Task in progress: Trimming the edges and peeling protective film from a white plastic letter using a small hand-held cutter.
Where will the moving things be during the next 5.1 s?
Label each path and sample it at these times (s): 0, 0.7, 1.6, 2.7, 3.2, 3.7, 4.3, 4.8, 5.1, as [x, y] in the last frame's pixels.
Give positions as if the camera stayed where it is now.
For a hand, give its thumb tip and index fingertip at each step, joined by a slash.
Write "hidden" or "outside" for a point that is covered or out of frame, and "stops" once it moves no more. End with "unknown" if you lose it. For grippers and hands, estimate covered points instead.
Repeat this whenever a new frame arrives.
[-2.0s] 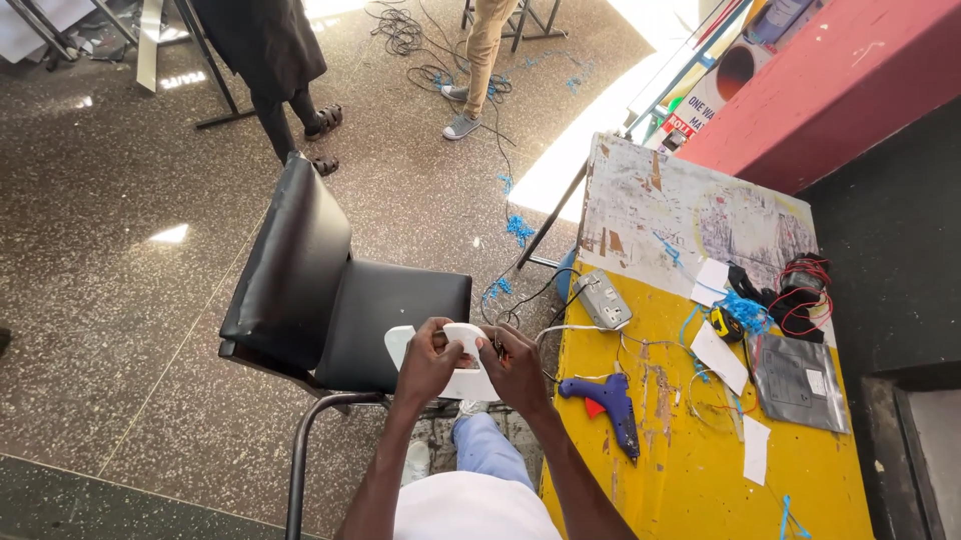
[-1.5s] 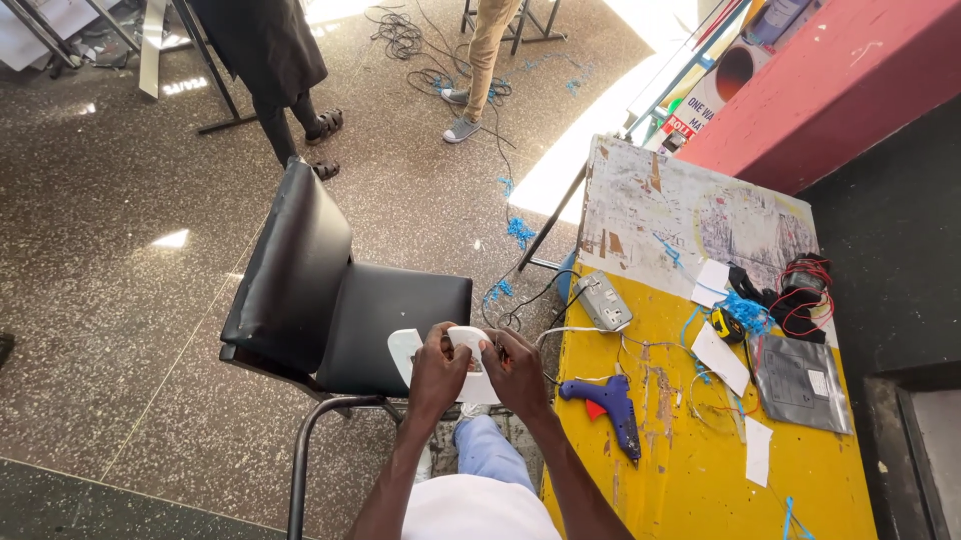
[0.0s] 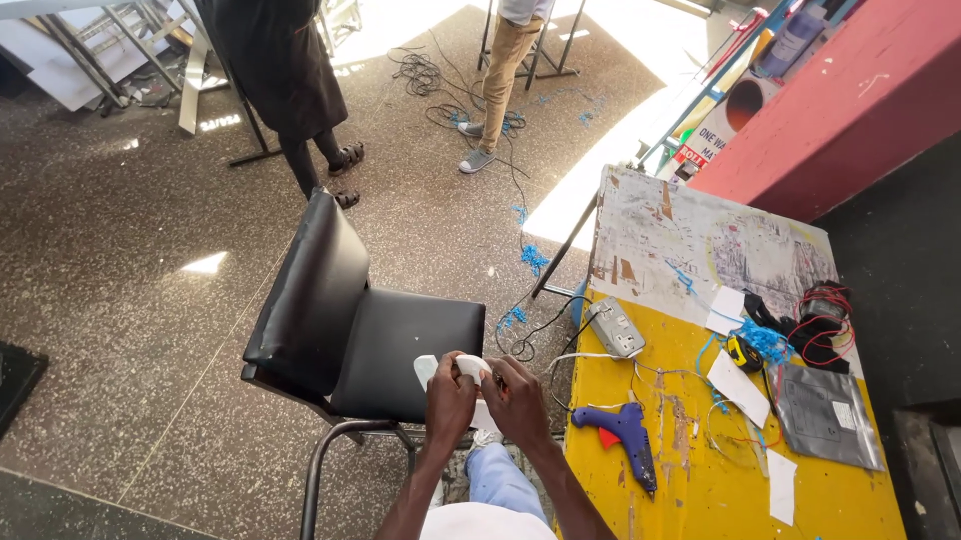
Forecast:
left hand: [463, 379]/[467, 357] [468, 370]/[473, 345] [477, 357]/[474, 341] [469, 360]/[481, 347] [466, 355]/[481, 358] [452, 358]/[471, 358] [466, 353]/[471, 347] [472, 361]/[475, 356] [473, 364]/[475, 363]
right hand: [484, 373]/[482, 366] [499, 361]/[491, 359] [514, 353]/[507, 347] [499, 359]/[494, 354] [496, 362]/[493, 361] [483, 364]/[480, 361] [489, 358]/[483, 358] [488, 362]/[484, 361] [489, 368]/[484, 367]

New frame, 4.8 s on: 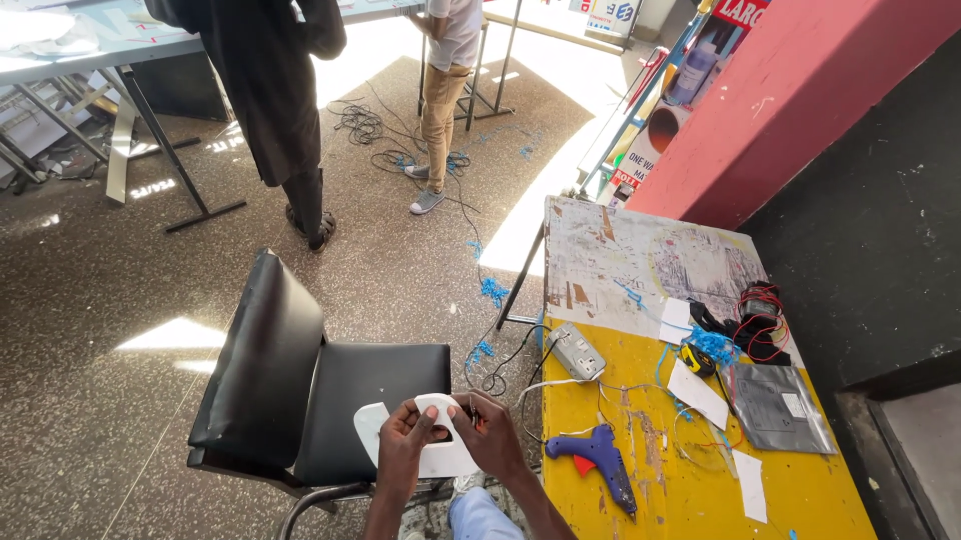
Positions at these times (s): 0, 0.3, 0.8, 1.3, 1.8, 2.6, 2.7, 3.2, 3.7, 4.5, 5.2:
white plastic letter C: [419, 438] [412, 451] [422, 440] [417, 433] [412, 432] [406, 430] [405, 430] [403, 427] [385, 419] [399, 417] [409, 423]
left hand: [435, 409]/[438, 402] [436, 411]/[439, 409] [427, 419]/[437, 402] [421, 425]/[420, 405] [418, 420]/[421, 398] [423, 423]/[418, 393] [414, 415]/[419, 392] [413, 410]/[418, 389] [433, 415]/[438, 389] [434, 411]/[446, 403] [433, 414]/[450, 416]
right hand: [450, 407]/[447, 407] [452, 413]/[447, 413] [449, 417]/[445, 417] [438, 423]/[435, 415] [436, 421]/[435, 415] [438, 418]/[438, 412] [439, 418]/[438, 411] [437, 416]/[437, 411] [448, 420]/[453, 420] stops

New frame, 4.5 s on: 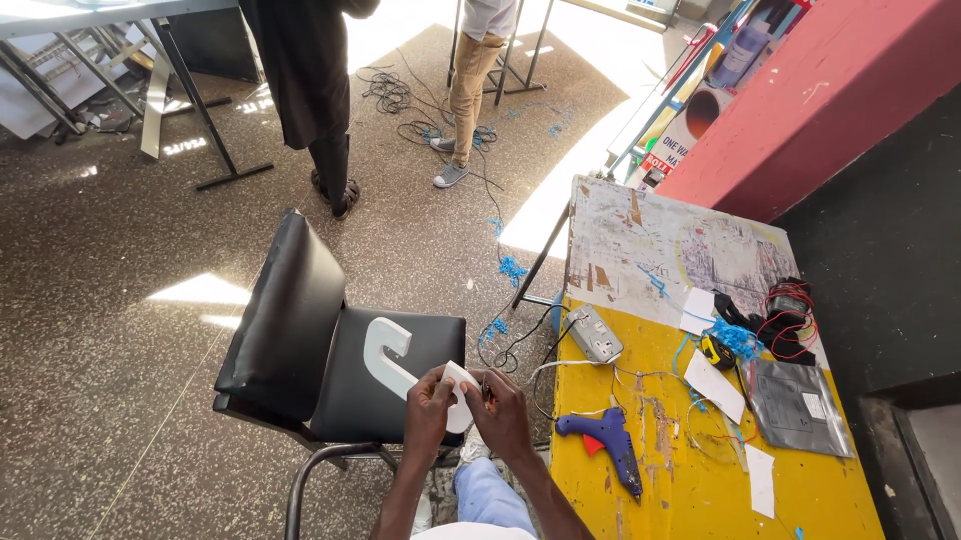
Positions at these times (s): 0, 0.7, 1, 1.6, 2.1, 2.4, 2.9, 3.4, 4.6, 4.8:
white plastic letter C: [416, 381] [425, 387] [422, 392] [428, 397] [422, 397] [431, 402] [440, 390] [437, 397] [420, 351] [426, 347]
left hand: [451, 378]/[462, 371] [449, 380]/[466, 384] [444, 382]/[453, 392] [456, 380]/[465, 380] [464, 388]/[469, 381] [463, 387]/[458, 407] [467, 384]/[465, 368] [469, 382]/[470, 373] [440, 364]/[443, 359] [443, 366]/[445, 362]
right hand: [465, 384]/[466, 380] [467, 383]/[469, 379] [464, 385]/[465, 383] [467, 383]/[468, 383] [474, 382]/[473, 381] [477, 382]/[475, 383] [482, 381]/[480, 380] [473, 377]/[472, 378] [453, 360]/[454, 361] [456, 357]/[459, 362]

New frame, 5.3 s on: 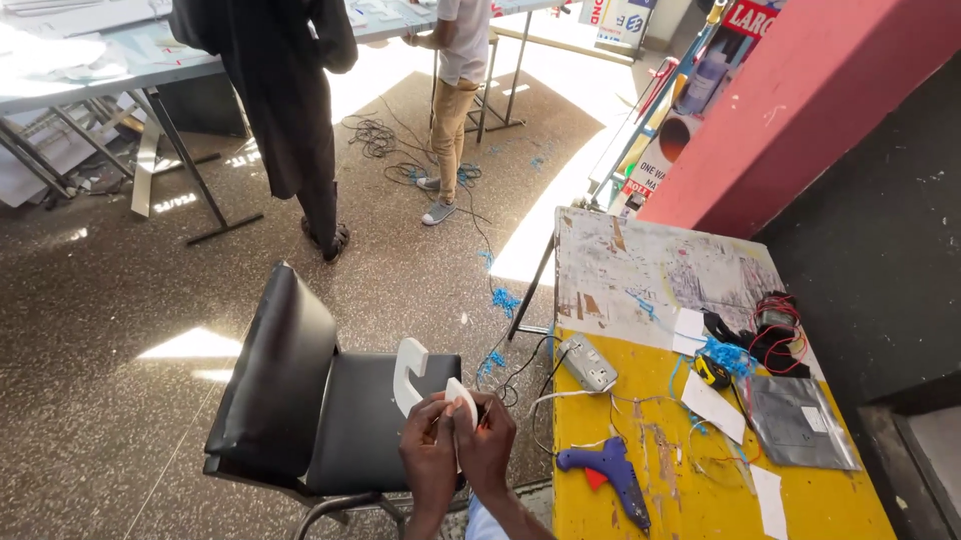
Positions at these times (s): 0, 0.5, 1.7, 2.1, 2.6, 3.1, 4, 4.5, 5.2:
white plastic letter C: [429, 395] [431, 404] [423, 428] [438, 408] [452, 388] [452, 395] [445, 415] [446, 406] [445, 404]
left hand: [451, 409]/[454, 403] [449, 410]/[450, 401] [460, 414]/[467, 417] [465, 404]/[469, 396] [475, 404]/[482, 401] [465, 408]/[470, 405] [442, 438]/[446, 424] [447, 429]/[452, 422] [456, 427]/[460, 423]
right hand: [462, 402]/[461, 404] [466, 406]/[467, 406] [498, 392]/[492, 402] [493, 392]/[486, 401] [486, 401]/[484, 404] [473, 406]/[476, 405] [443, 434]/[449, 428] [449, 429]/[455, 421] [460, 427]/[466, 426]

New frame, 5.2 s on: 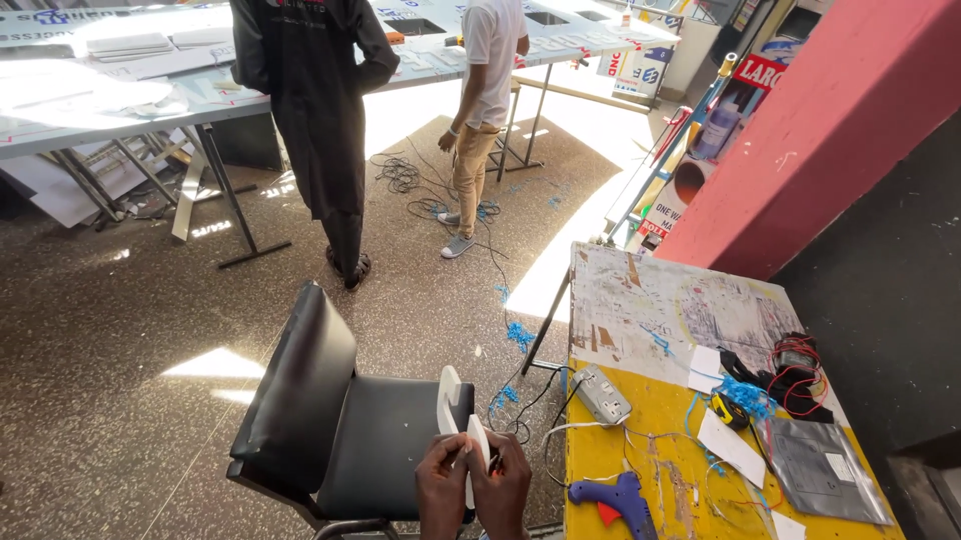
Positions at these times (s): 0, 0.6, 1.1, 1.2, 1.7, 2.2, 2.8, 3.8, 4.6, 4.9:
white plastic letter C: [459, 420] [456, 420] [457, 418] [453, 417] [455, 417] [456, 416] [452, 410] [455, 409] [453, 408] [459, 400]
small orange-handled cutter: hidden hidden hidden hidden hidden hidden [496, 455] hidden [502, 474] [503, 469]
left hand: [468, 445]/[473, 441] [461, 448]/[466, 441] [459, 448]/[461, 437] [460, 449]/[459, 434] [461, 450]/[461, 438] [460, 449]/[460, 437] [467, 436]/[468, 436] [472, 430]/[473, 430] [490, 418]/[486, 408] [493, 414]/[487, 408]
right hand: [473, 442]/[479, 442] [466, 439]/[472, 442] [465, 444]/[464, 432] [464, 444]/[461, 435] [465, 446]/[463, 434] [461, 449]/[462, 433] [469, 441]/[467, 426] [477, 433]/[479, 414] [504, 427]/[499, 417] [499, 423]/[496, 409]

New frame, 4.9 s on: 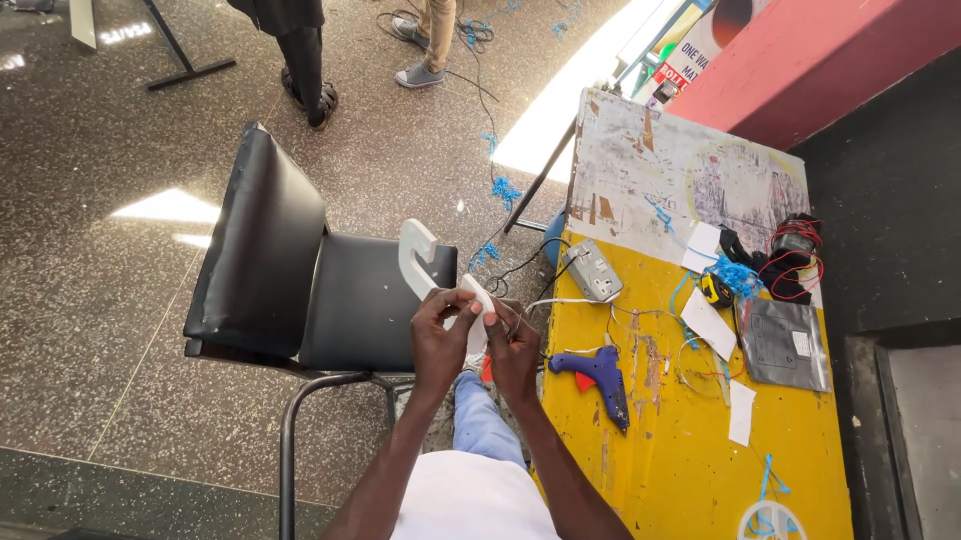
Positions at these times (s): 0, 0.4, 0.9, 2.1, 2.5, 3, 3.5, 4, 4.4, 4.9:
white plastic letter C: [444, 285] [439, 285] [440, 293] [435, 310] [447, 303] [437, 292] [434, 309] [418, 302] [469, 323] [471, 337]
small orange-handled cutter: [490, 357] [491, 363] hidden [499, 367] [500, 368] [501, 369] [502, 370] [515, 362] [555, 353] [561, 351]
left hand: [483, 303]/[475, 295] [475, 308]/[470, 304] [465, 307]/[463, 303] [468, 321]/[472, 324] [474, 315]/[471, 313] [457, 317]/[461, 323] [490, 310]/[468, 278] [475, 294]/[487, 284] [451, 296]/[404, 234] [441, 299]/[408, 281]
right hand: [489, 312]/[485, 295] [485, 321]/[482, 301] [478, 319]/[476, 297] [502, 315]/[491, 302] [488, 323]/[482, 302] [477, 326]/[468, 306] [514, 313]/[503, 308] [497, 312]/[494, 305] [540, 310]/[533, 302] [551, 307]/[535, 292]

